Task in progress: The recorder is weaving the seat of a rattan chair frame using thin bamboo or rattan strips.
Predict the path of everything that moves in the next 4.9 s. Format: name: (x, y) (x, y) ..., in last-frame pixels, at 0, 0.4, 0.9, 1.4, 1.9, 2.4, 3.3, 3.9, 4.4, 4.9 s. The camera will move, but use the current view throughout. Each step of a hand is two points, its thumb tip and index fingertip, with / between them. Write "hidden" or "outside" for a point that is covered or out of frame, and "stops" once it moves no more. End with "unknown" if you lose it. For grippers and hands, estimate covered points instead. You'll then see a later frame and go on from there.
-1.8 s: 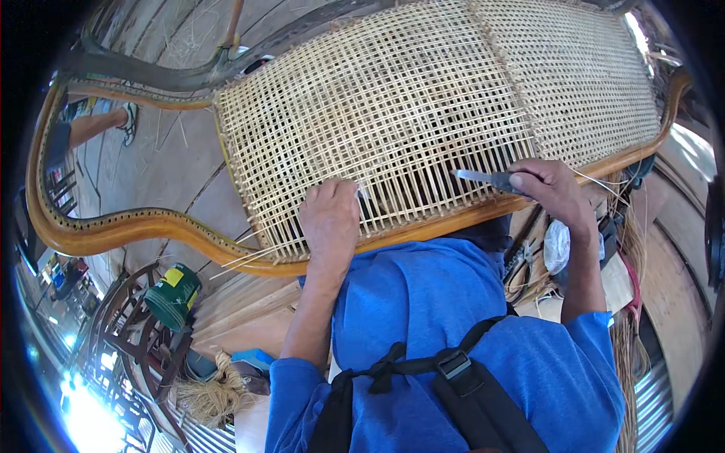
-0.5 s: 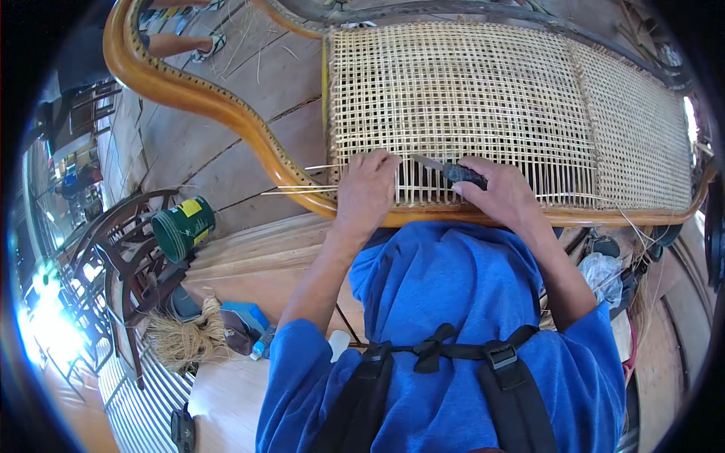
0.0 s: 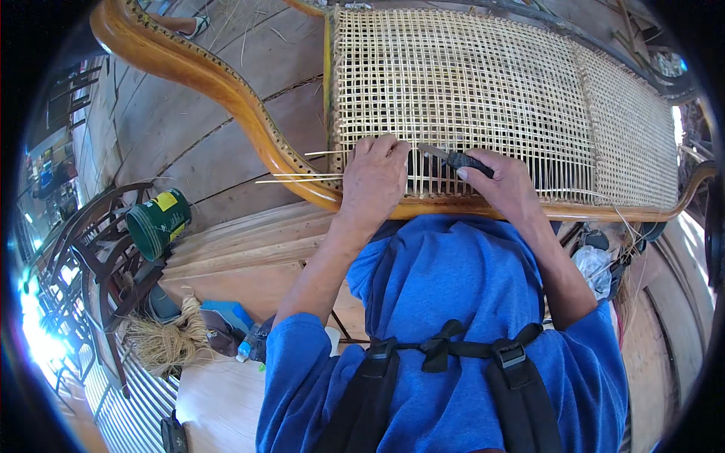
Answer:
small knife with dark wrapped handle: (455, 159) (486, 163) (475, 158) (464, 154) (317, 117) (321, 131) (327, 143) (275, 198) (431, 198) (373, 129)
black loop-handled cutters: (534, 282) (534, 282) (534, 282) (549, 275) (575, 263) (441, 215) (402, 214) (556, 284) hidden hidden
left hand: (397, 165)/(405, 147) (428, 181)/(426, 163) (492, 182)/(488, 174) (479, 161)/(473, 172) (320, 128)/(315, 138) (317, 146)/(310, 143) (317, 154)/(313, 156) (274, 175)/(287, 167) (400, 171)/(391, 152) (331, 156)/(329, 150)
right hand: (463, 174)/(465, 161) (493, 192)/(497, 169) (553, 273)/(556, 268) (556, 262)/(564, 248) (593, 228)/(581, 229) (384, 167)/(397, 192) (336, 173)/(355, 196) (552, 265)/(556, 262) (424, 211)/(427, 221) (385, 134)/(390, 132)

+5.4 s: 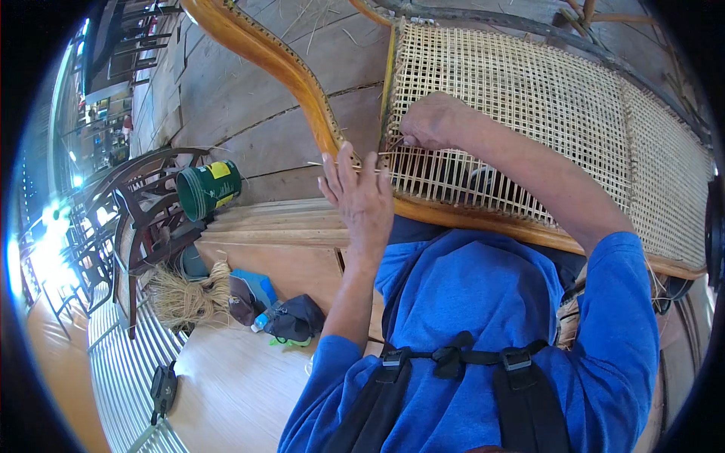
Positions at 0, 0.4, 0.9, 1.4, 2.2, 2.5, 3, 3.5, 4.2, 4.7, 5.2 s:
small knife with dark wrapped handle: (401, 139) (396, 142) (397, 145) (396, 145) (521, 106) (524, 100) (533, 96) (420, 151) stops
left hand: (383, 171)/(373, 155) (402, 184)/(377, 158) (400, 181)/(381, 157) (395, 179)/(382, 155) (378, 154)/(374, 152) (378, 151)/(372, 142) (362, 155)/(349, 137) (343, 129)/(330, 125) stops
right hand: (420, 135)/(426, 136) (410, 135)/(422, 134) (409, 138)/(421, 135) (408, 140)/(419, 136) (518, 109)/(530, 119) (518, 103)/(535, 120) (529, 109)/(524, 97) (426, 158)/(444, 156) stops

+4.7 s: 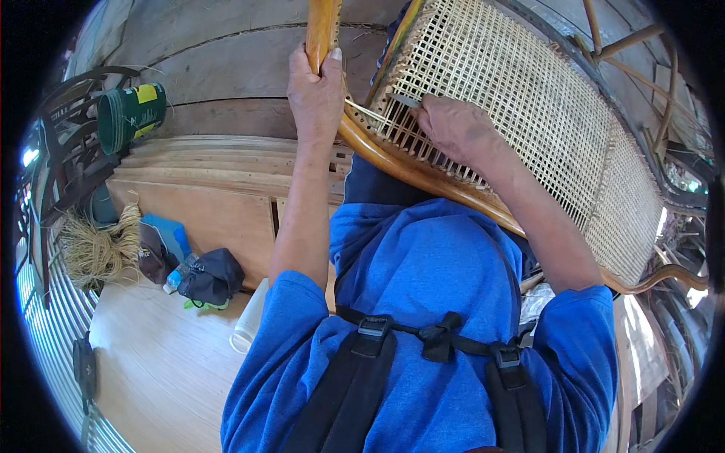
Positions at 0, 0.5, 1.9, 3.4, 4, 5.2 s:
small knife with dark wrapped handle: (411, 103) (413, 105) (441, 86) (591, 214) (539, 215) (578, 257)
left hand: (336, 53)/(321, 45) (336, 53)/(321, 48) (337, 52)/(325, 50) (314, 35)/(300, 34) (442, 121)/(439, 81) (579, 276)/(573, 270)
right hand: (415, 112)/(434, 117) (420, 113)/(436, 117) (447, 90)/(461, 97) (581, 213)/(585, 224) (550, 206)/(542, 189) (583, 322)/(584, 315)

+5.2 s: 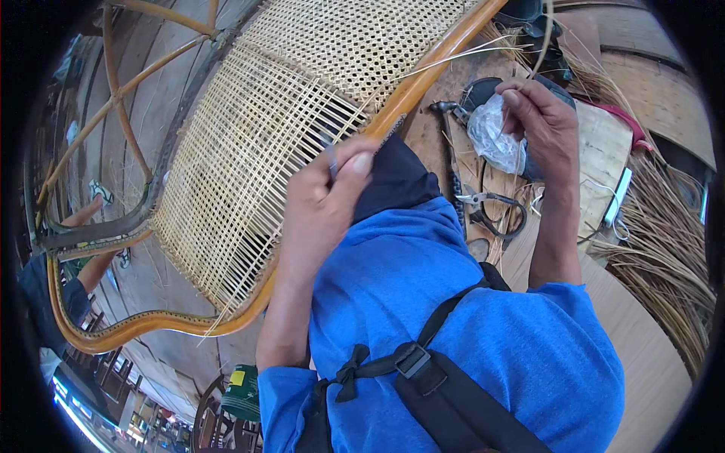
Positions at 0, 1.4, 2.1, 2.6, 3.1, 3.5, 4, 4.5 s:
small knife with dark wrapped handle: (333, 165) (221, 314) (246, 279) (386, 139) (382, 86) (377, 91) stops
long thin rattan strip: (544, 51) (349, 113) outside (405, 139) (395, 81) (385, 53) (391, 72) (390, 86)
left hand: (364, 159)/(372, 151) (232, 306)/(235, 308) (254, 282)/(257, 285) (375, 152)/(368, 154) (375, 101)/(367, 99) (372, 105)/(370, 102) (375, 108)/(376, 104) (379, 106)/(371, 105)
right hand: (507, 96)/(496, 90) (346, 62)/(340, 60) outside (423, 143)/(413, 130) unknown

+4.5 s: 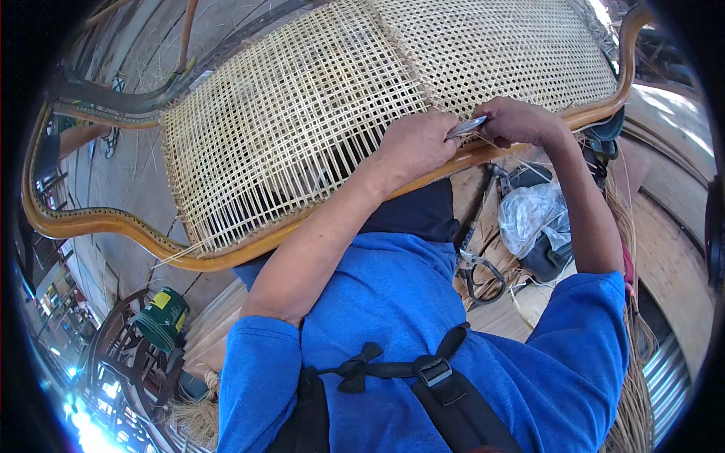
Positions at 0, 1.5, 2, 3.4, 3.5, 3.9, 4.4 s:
small knife with dark wrapped handle: (462, 128) hidden hidden (180, 271) (180, 271) (173, 276) (168, 281)
long thin rattan strip: (476, 131) (512, 138) (505, 137) (473, 144) (474, 145) (457, 135) (441, 132)
stiff pale threading strip: (323, 190) (319, 194) (308, 200) (306, 195) (307, 196) (307, 193) (304, 199)
left hand: (458, 144)/(449, 136) (171, 280)/(155, 271) (162, 274)/(169, 269) (151, 260)/(156, 257) (150, 260)/(156, 257) (149, 273)/(152, 276) (144, 277)/(147, 280)
right hand: (486, 137)/(481, 138) (494, 110)/(494, 108) (492, 107)/(497, 114) (477, 125)/(474, 120) (476, 129)/(473, 122) (455, 120)/(464, 117) (450, 120)/(472, 125)

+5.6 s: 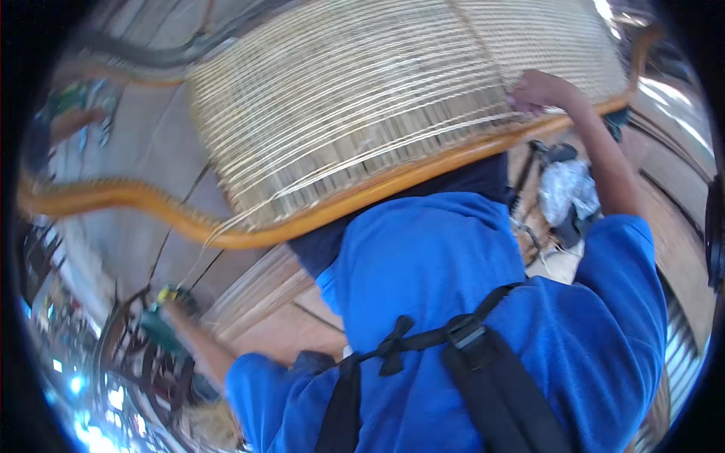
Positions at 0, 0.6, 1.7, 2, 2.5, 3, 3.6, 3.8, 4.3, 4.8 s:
small knife with dark wrapped handle: hidden (222, 329) (198, 243) (163, 270) (181, 320) (191, 295) (208, 257) (220, 274) (232, 307) (234, 238)
long thin rattan strip: (453, 125) (391, 133) (393, 143) (369, 150) (361, 152) (371, 148) (376, 136) (345, 152) (342, 149) (341, 146)
stiff pale threading strip: (232, 222) (215, 237) (184, 233) (153, 262) (165, 305) hidden hidden hidden hidden hidden
left hand: (178, 297)/(171, 295) (194, 317)/(192, 316) (165, 251)/(171, 251) (140, 283)/(143, 286) (155, 317)/(164, 313) (190, 238)/(203, 250) (173, 243)/(181, 236) (183, 246)/(197, 245) (210, 271)/(224, 272) (189, 235)/(205, 221)
right hand: (509, 100)/(526, 109) (515, 87)/(534, 97) (523, 88)/(536, 93) (522, 86)/(537, 92) (520, 84)/(537, 92) (542, 71)/(545, 66) (536, 111)/(531, 102) (534, 104)/(531, 98) (536, 103)/(533, 98) (535, 101)/(541, 100)

